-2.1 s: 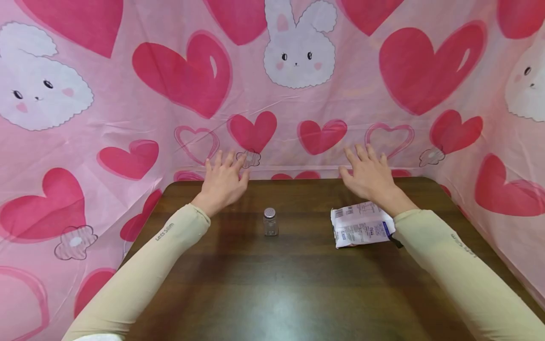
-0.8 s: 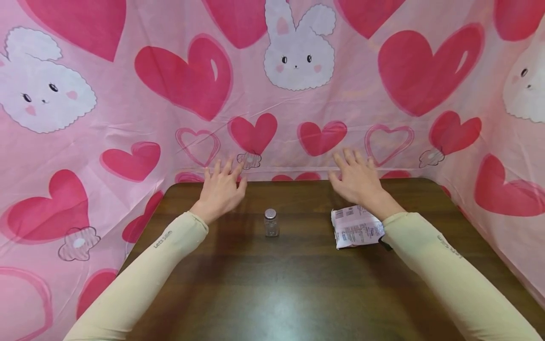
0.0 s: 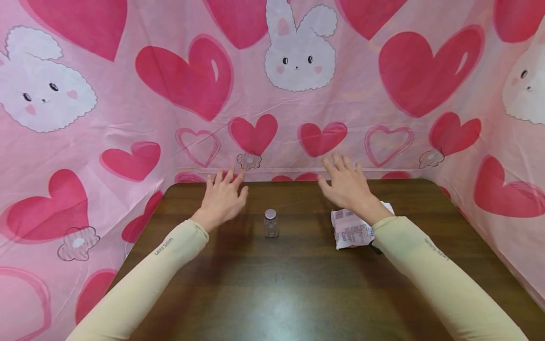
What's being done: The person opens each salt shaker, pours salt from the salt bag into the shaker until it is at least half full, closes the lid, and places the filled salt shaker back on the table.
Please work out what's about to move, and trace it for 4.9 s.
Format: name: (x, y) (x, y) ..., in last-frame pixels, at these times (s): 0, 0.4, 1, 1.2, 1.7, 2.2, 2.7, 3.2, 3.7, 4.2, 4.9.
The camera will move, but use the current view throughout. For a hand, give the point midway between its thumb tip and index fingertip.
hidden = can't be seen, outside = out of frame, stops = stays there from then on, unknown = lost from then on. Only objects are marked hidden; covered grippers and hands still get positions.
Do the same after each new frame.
left hand: (245, 181) (246, 185) (248, 194) (248, 196) (252, 203) (255, 210) (262, 217) (270, 222) (273, 224) stops
right hand: (321, 168) (315, 172) (307, 175) (305, 176) (300, 177) (293, 182) (286, 191) (280, 198) (275, 203) (270, 210) (268, 217)

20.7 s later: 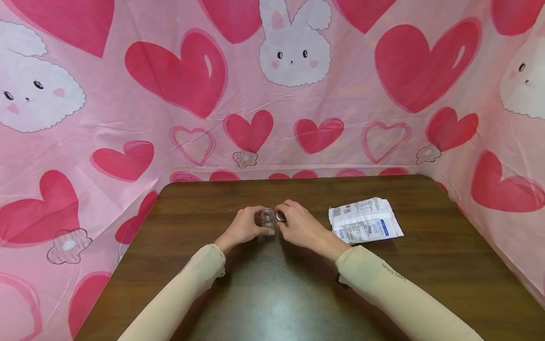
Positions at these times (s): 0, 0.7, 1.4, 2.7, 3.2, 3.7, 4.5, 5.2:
round silver shaker lid: (280, 217) (285, 221) (291, 224) (307, 235) (313, 239) (320, 243) (330, 248) (340, 253)
right hand: (276, 220) (280, 223) (287, 226) (302, 238) (310, 242) (315, 247) (326, 251) (336, 257)

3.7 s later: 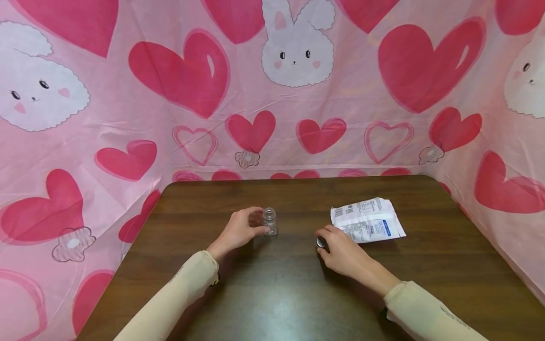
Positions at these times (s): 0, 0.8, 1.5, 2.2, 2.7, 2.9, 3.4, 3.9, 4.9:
round silver shaker lid: (322, 242) (332, 248) (342, 253) (353, 260) (358, 265) (360, 267) (364, 271) (366, 274) (366, 275)
right hand: (317, 247) (328, 251) (338, 257) (349, 264) (353, 269) (354, 271) (357, 277) (359, 281) (358, 282)

